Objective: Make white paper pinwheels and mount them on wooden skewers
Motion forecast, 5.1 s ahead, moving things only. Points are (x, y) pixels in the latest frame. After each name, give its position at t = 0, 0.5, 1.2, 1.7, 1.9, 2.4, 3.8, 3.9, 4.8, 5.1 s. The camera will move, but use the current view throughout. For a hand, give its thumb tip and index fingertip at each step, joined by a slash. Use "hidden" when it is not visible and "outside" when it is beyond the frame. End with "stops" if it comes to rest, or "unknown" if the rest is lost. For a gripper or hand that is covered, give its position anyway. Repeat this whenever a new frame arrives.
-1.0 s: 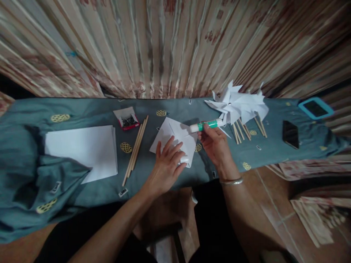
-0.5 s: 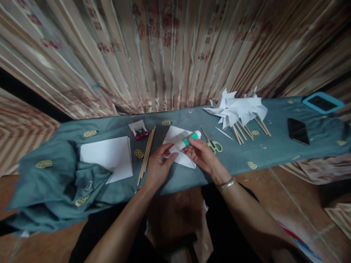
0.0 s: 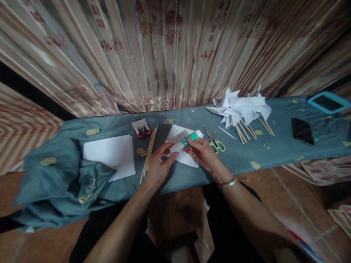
green and white glue stick: (190, 140) (176, 148) (141, 153) stops
white glue stick cap: (175, 148) (165, 159) (146, 162) (133, 164) stops
white paper square with diagonal cuts: (181, 142) (181, 142) (182, 145) (183, 143) (183, 142) (186, 152) stops
left hand: (177, 153)/(174, 145) (172, 161)/(169, 153) (148, 163)/(139, 149) (184, 162)/(187, 160) (184, 160)/(185, 160) (189, 172)/(190, 163) (186, 167)/(190, 160) stops
right hand: (187, 140)/(186, 143) (170, 155)/(173, 154) (201, 164)/(191, 158) (201, 165)/(191, 157) (197, 166)/(191, 154) (195, 163)/(194, 165) (196, 161)/(192, 160) (198, 160)/(191, 156) (194, 163)/(185, 156) (193, 161)/(184, 157)

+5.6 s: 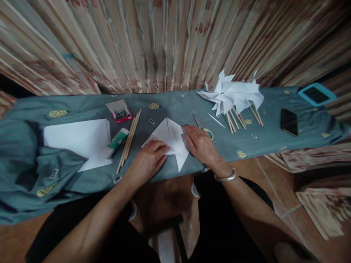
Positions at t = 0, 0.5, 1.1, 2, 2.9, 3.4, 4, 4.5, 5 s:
left hand: (166, 155)/(172, 151) (164, 160)/(166, 152) (163, 161)/(165, 158) (162, 169)/(169, 162) (163, 169)/(168, 164) (163, 169)/(168, 166) (164, 169)/(168, 166) (165, 167)/(167, 164) (150, 149)/(155, 148)
right hand: (186, 136)/(182, 127) (185, 149)/(178, 143) (184, 156)/(174, 149) (172, 149)/(174, 152) (169, 150)/(170, 152) (169, 150)/(166, 149) (172, 159)/(161, 150) (177, 147)/(167, 137) (187, 143)/(185, 137)

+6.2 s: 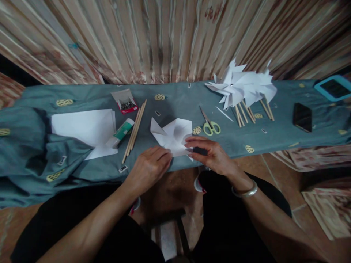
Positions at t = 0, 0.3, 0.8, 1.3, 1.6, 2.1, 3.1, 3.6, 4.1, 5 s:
left hand: (170, 160)/(171, 158) (171, 164)/(174, 158) (170, 164)/(177, 157) (170, 160)/(176, 156) (170, 159)/(176, 156) (170, 158)/(176, 154) (170, 161)/(173, 155) (171, 159)/(174, 153) (172, 157)/(174, 153) (164, 150)/(167, 148)
right hand: (189, 154)/(184, 148) (184, 153)/(184, 153) (179, 147)/(179, 149) (180, 146)/(178, 146) (183, 146)/(176, 145) (184, 146)/(171, 143) (178, 150)/(169, 144) (177, 148)/(170, 142) (177, 147)/(170, 140) (196, 133)/(193, 123)

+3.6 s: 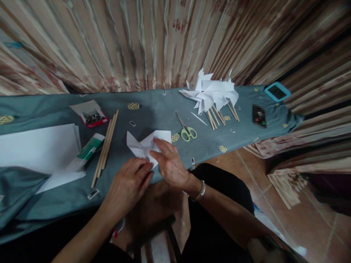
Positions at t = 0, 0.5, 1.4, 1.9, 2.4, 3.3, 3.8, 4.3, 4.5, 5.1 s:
green and white glue stick: (89, 150) (89, 150) (89, 150) (89, 150) (89, 150) (89, 150) (89, 150) (82, 153) (84, 145) (151, 156)
white glue stick cap: (75, 165) (75, 165) (75, 165) (75, 165) (75, 165) (75, 165) (75, 165) (66, 165) (61, 143) (132, 144)
white paper square with diagonal cuts: (149, 148) (149, 146) (157, 149) (157, 152) (156, 152) (155, 152) (150, 157) (160, 149) (164, 146) (154, 157)
left hand: (150, 172)/(153, 166) (151, 171)/(153, 165) (142, 165)/(146, 162) (134, 152)/(145, 148) (140, 153)/(146, 150) (142, 153)/(148, 149) (143, 163)/(148, 159) unknown
right hand: (157, 160)/(149, 154) (157, 158)/(149, 152) (174, 142)/(171, 131) (173, 154)/(171, 148) (174, 154)/(172, 145) (175, 151)/(172, 142) (138, 141)/(129, 136) (85, 151)/(84, 153) (87, 156)/(81, 148) (148, 157)/(145, 155)

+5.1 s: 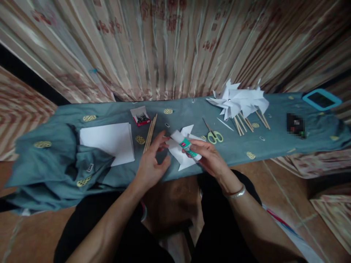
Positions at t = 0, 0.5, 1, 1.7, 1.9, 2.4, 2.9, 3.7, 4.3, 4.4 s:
green and white glue stick: (189, 148) (200, 144) (214, 135) (198, 140) (201, 139) (196, 139) (195, 139) (213, 136) (206, 139) (204, 140)
white glue stick cap: (177, 137) (183, 145) (195, 163) (194, 168) (194, 167) (194, 167) (194, 167) (194, 166) (180, 145) (180, 146)
white paper square with diagonal cuts: (184, 150) (184, 150) (190, 145) (184, 146) (183, 147) (183, 146) (183, 146) (187, 147) (188, 151) (188, 151)
left hand: (169, 156)/(170, 134) (186, 151)/(181, 141) (193, 166)/(194, 159) (193, 171)/(194, 166) (193, 171)/(194, 166) (194, 170)/(194, 164) (194, 170)/(194, 164) (193, 170)/(194, 165) (183, 149)/(179, 142) (184, 150)/(180, 142)
right hand: (188, 148)/(184, 147) (203, 147)/(199, 141) (215, 132)/(213, 136) (192, 144)/(194, 141) (193, 144)/(196, 141) (188, 143)/(194, 143) (190, 145)/(192, 143) (207, 137)/(207, 138) (205, 142)/(203, 137) (202, 143)/(200, 138)

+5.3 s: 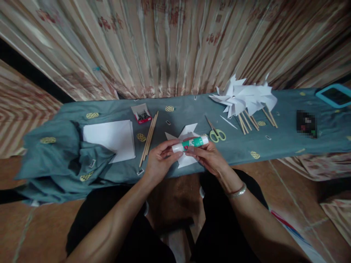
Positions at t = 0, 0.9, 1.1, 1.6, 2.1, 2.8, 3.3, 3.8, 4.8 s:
green and white glue stick: (194, 142) (142, 135) stops
white glue stick cap: (177, 148) (132, 144) stops
white paper square with diagonal cuts: (187, 150) (189, 147) (188, 146) (195, 148) (195, 148) (195, 147) (194, 147) (194, 147) (192, 145)
left hand: (184, 153)/(179, 144) (144, 151)/(135, 138) (165, 156)/(170, 147) (190, 159)/(191, 157) (191, 155)/(193, 146) (189, 155)/(191, 152) (189, 154)/(191, 152) (190, 154)/(191, 152) (190, 155)/(194, 154)
right hand: (187, 148)/(185, 142) (209, 145)/(204, 142) (206, 155)/(199, 151) (202, 159)/(198, 154) (198, 152)/(198, 154) (201, 151)/(198, 153) (204, 154)/(197, 147) (198, 152)/(191, 145) (194, 151)/(190, 147)

